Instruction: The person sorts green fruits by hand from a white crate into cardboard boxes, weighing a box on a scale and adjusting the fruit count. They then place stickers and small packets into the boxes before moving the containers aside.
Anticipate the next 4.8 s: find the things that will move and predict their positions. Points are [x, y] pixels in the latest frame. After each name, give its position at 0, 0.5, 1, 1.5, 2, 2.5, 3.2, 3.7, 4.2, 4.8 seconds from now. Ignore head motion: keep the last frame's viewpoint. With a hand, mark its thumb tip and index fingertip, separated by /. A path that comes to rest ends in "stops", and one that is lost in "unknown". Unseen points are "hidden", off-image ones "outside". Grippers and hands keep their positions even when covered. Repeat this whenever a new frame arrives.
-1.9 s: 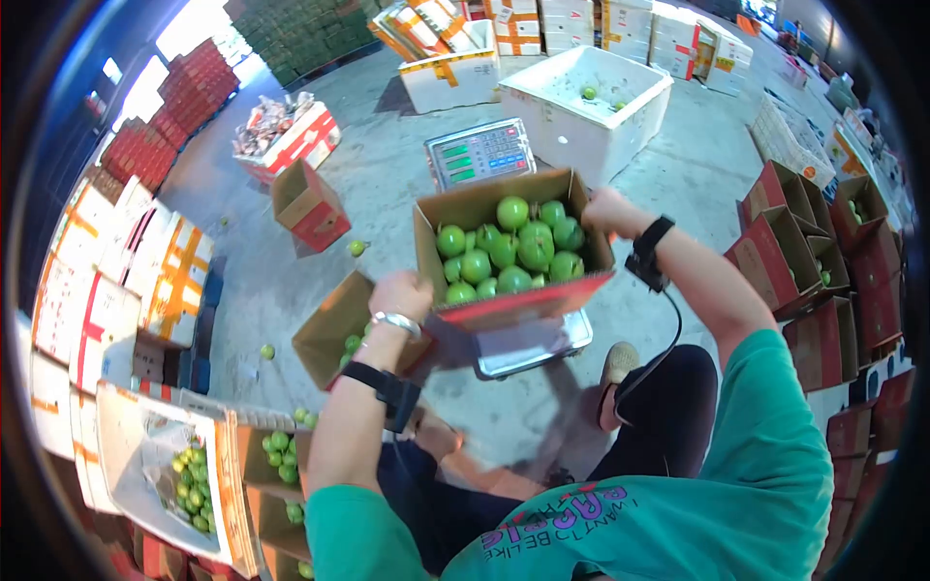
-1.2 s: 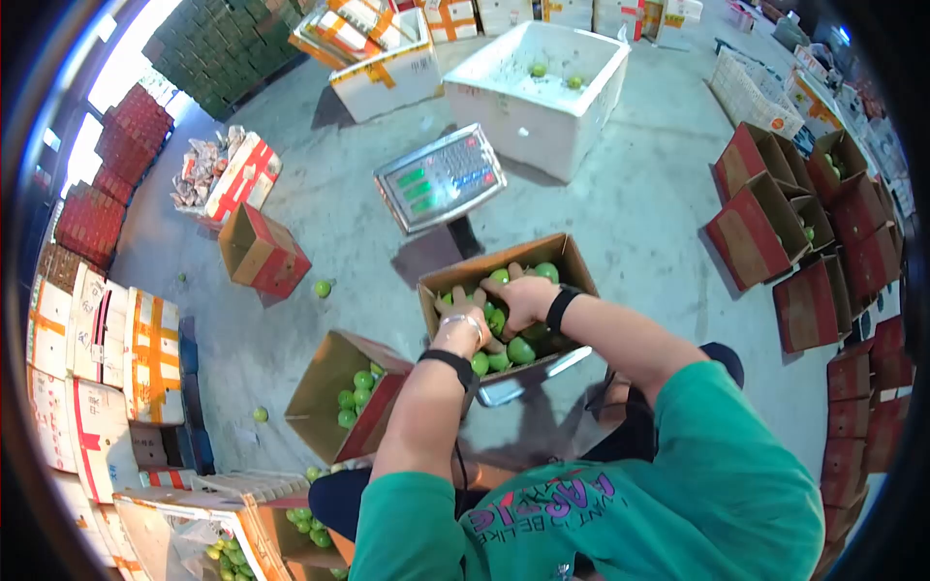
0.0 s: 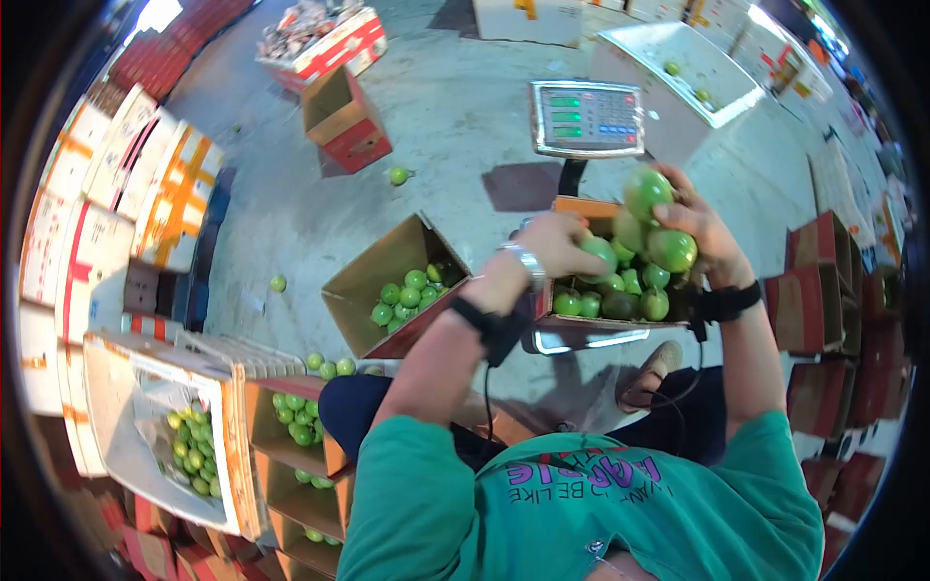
handful of green fruits: [654, 218] [410, 275] hidden hidden hidden hidden hidden hidden hidden hidden
handful of green fruits: [596, 257] [384, 309] hidden hidden hidden hidden hidden hidden hidden hidden
handful of green fruits: hidden hidden hidden [628, 258] [634, 208] hidden hidden hidden hidden hidden
handful of green fruits: hidden hidden hidden [579, 293] [591, 266] hidden hidden hidden hidden hidden
pair of green fruits: hidden hidden hidden hidden hidden hidden [627, 295] [658, 228] [342, 494] [285, 434]
left hand: [594, 273]/[577, 244] [375, 297]/[372, 299] [604, 311]/[602, 274] [586, 315]/[584, 300] [588, 291]/[568, 250] [329, 320]/[308, 294] [344, 390]/[325, 363] [327, 455]/[307, 443] [317, 507]/[313, 448] [274, 447]/[262, 403]
right hand: [652, 215]/[637, 178] [408, 271]/[412, 256] [623, 277]/[638, 242] [619, 260]/[638, 246] [657, 188]/[623, 178] [568, 213]/[562, 184] [630, 314]/[630, 285] [674, 232]/[645, 208] [380, 509]/[325, 484] [705, 328]/[706, 312]

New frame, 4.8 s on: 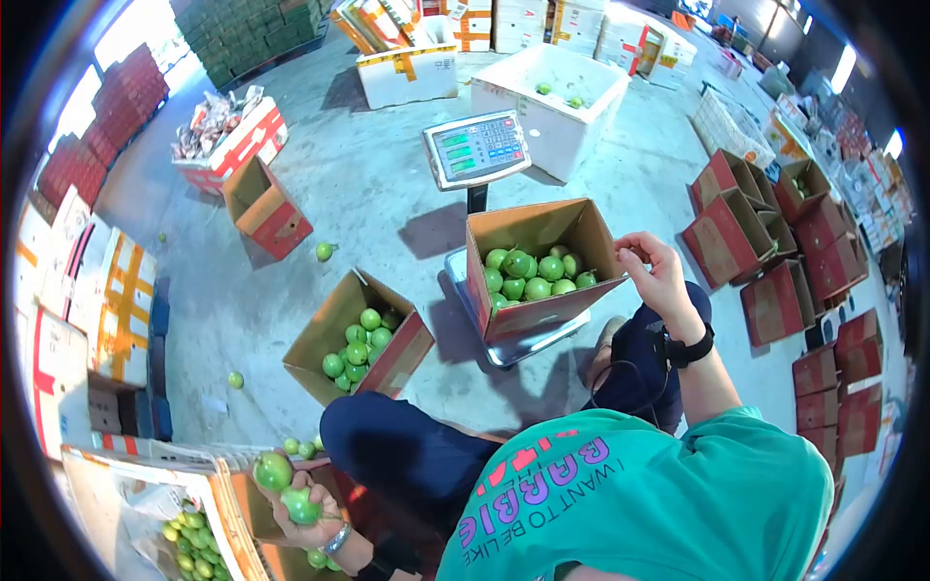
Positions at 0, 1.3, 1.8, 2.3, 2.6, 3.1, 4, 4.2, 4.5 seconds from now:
red cardboard box of green fruit: [541, 270] [541, 252] [707, 294] [781, 317] [762, 324] stops
red cardboard box of green fruit: [357, 341] [357, 341] [357, 341] [357, 341] [357, 341] [355, 347] [516, 263] stops
left hand: [279, 503]/[255, 464] [380, 286]/[357, 276] unknown
right hand: [621, 256]/[617, 245] [560, 294]/[559, 285] unknown

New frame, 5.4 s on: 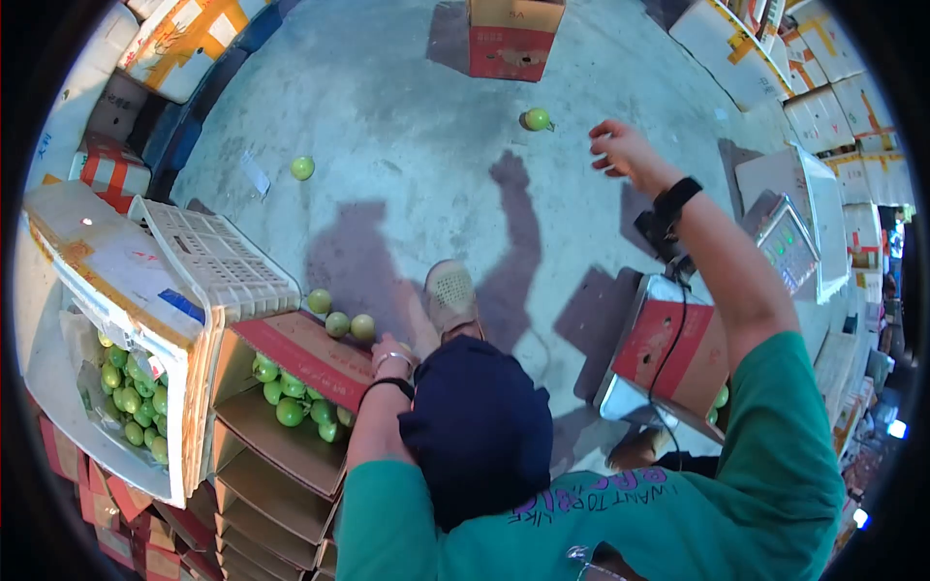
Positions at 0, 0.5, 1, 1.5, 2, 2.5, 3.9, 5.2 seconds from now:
pair of pale green fruits: [350, 327] [335, 325] [363, 331] [765, 487] hidden hidden hidden hidden
handful of light green fruits: hidden hidden [425, 342] [407, 328] [389, 314] [371, 299] hidden hidden
left hand: [418, 362]/[388, 338] [371, 307]/[357, 305] [402, 328]/[367, 313] [741, 497]/[812, 425] [425, 346]/[395, 322] [384, 297]/[362, 291] [415, 100]/[374, 90] unknown
right hand: [593, 145]/[589, 139] [776, 254]/[761, 241] [747, 368]/[741, 358] [771, 487]/[803, 416] [838, 432]/[842, 405] [530, 50]/[527, 39] outside unknown

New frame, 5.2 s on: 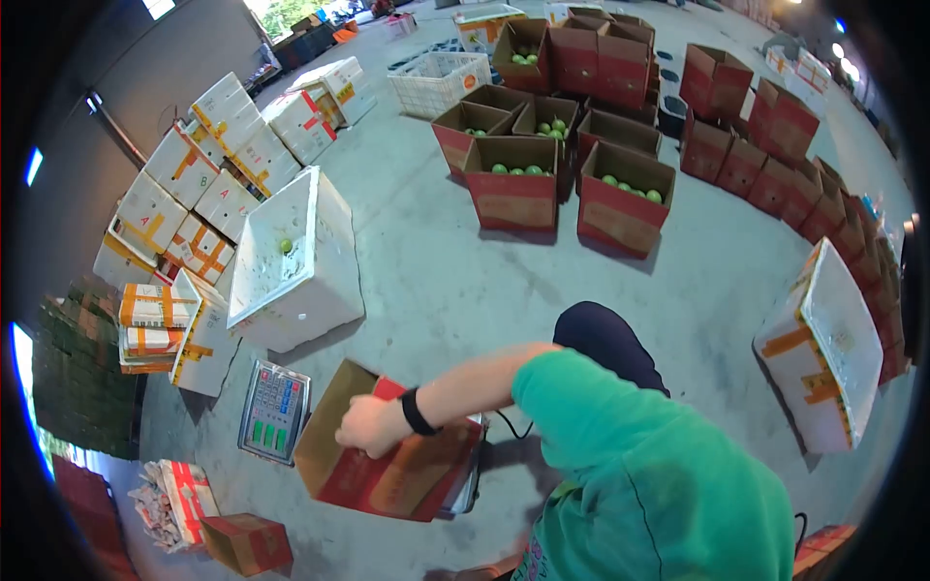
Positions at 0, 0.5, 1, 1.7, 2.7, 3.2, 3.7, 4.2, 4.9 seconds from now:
red cardboard box of green fruit: hidden hidden hidden outside outside outside [413, 480] [427, 489] [427, 489]
handful of light green fruits: hidden hidden [438, 531] outside hidden hidden hidden hidden hidden

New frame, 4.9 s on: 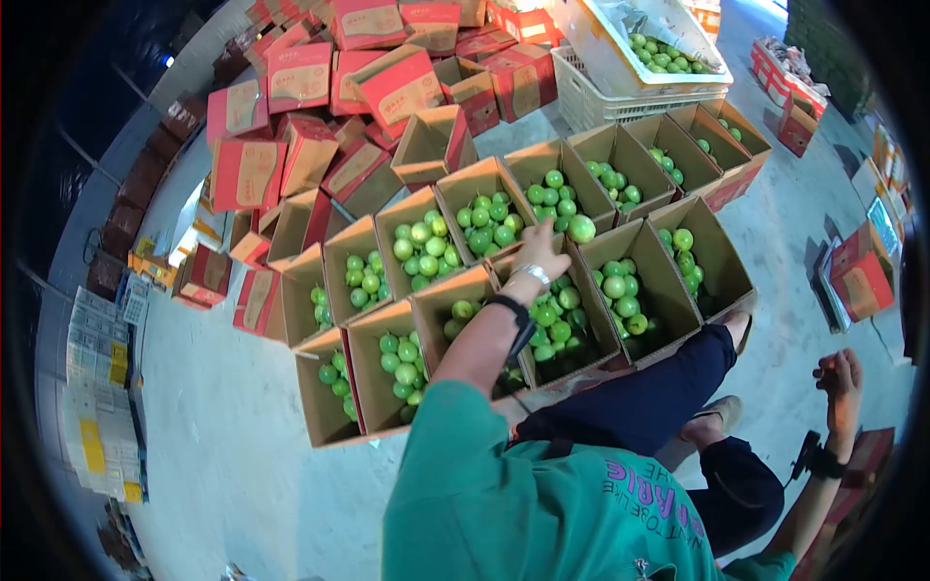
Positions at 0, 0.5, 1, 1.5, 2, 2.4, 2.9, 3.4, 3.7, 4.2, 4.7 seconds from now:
empty red cardboard box: [299, 229] [299, 229] [299, 229] [299, 229] [299, 229] [305, 223] [299, 218] [520, 107] [776, 223] [869, 434] [838, 417]
empty red cardboard box: [433, 145] [433, 145] [433, 145] [433, 145] [433, 145] [433, 145] [433, 145] [433, 145] [440, 145] [442, 85] [846, 263]
left hand: [559, 259]/[545, 219] [581, 257]/[580, 232] [437, 211]/[429, 188] [405, 228]/[399, 205] [161, 208]/[152, 199] [297, 229]/[288, 230] [289, 211]/[284, 213] [422, 147]/[424, 138] [423, 164]/[429, 155] [447, 110]/[448, 94] [810, 339]/[814, 343]
right hand: [840, 354]/[834, 365] [788, 407]/[776, 421] [742, 400]/[733, 416] [746, 485]/[733, 493] [763, 486]/[748, 491] [720, 452]/[708, 465] [686, 352]/[681, 367] [551, 164]/[540, 146] [799, 341]/[809, 333] unknown

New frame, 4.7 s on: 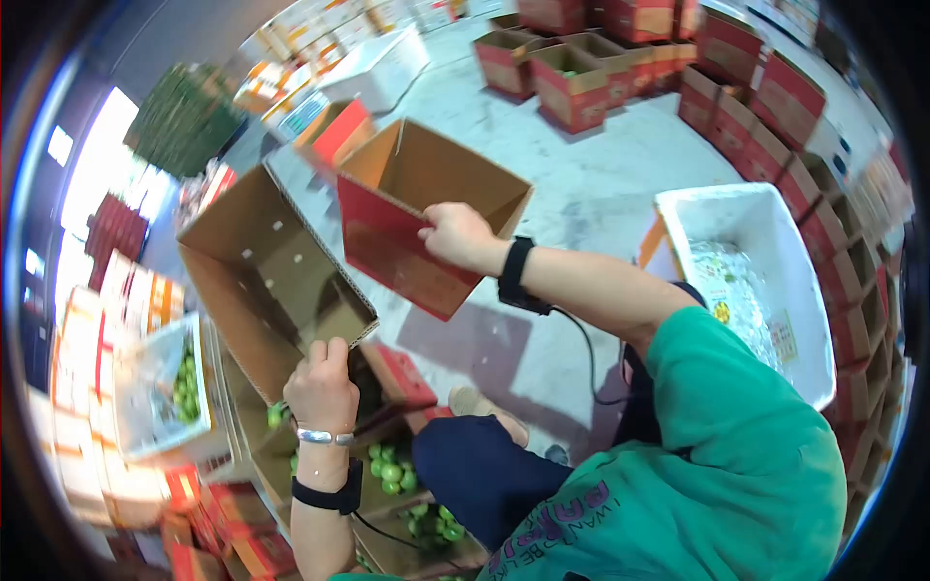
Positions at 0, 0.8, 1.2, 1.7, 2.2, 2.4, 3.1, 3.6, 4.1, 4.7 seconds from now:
empty red cardboard box: [429, 215] [575, 146] [650, 159] stops
empty red cardboard box: [273, 279] [488, 135] [573, 164] stops
stack of green printed leaflets: hidden [721, 283] [721, 283] [721, 283] [737, 261] [722, 236] [669, 201] [600, 172] [559, 175] [723, 252]
green printed leaflet: hidden hidden hidden hidden hidden hidden [683, 262] [653, 169] [650, 201] [650, 201]
left hand: [331, 365]/[332, 361] [539, 186]/[554, 151] [479, 184]/[486, 161] [547, 172]/[551, 157] [688, 212]/[680, 187] [727, 245]/[716, 233] [671, 200]/[668, 190] [603, 171]/[595, 162] [557, 174]/[549, 164] [661, 210]/[657, 194]
right hand: [425, 233]/[426, 229] [537, 134]/[539, 129] [615, 149]/[615, 151] [710, 310]/[725, 302] [744, 257]/[743, 256] [744, 235]/[739, 230] [723, 214]/[713, 210] [661, 141]/[665, 145] [595, 118]/[592, 116] [739, 248]/[736, 236]

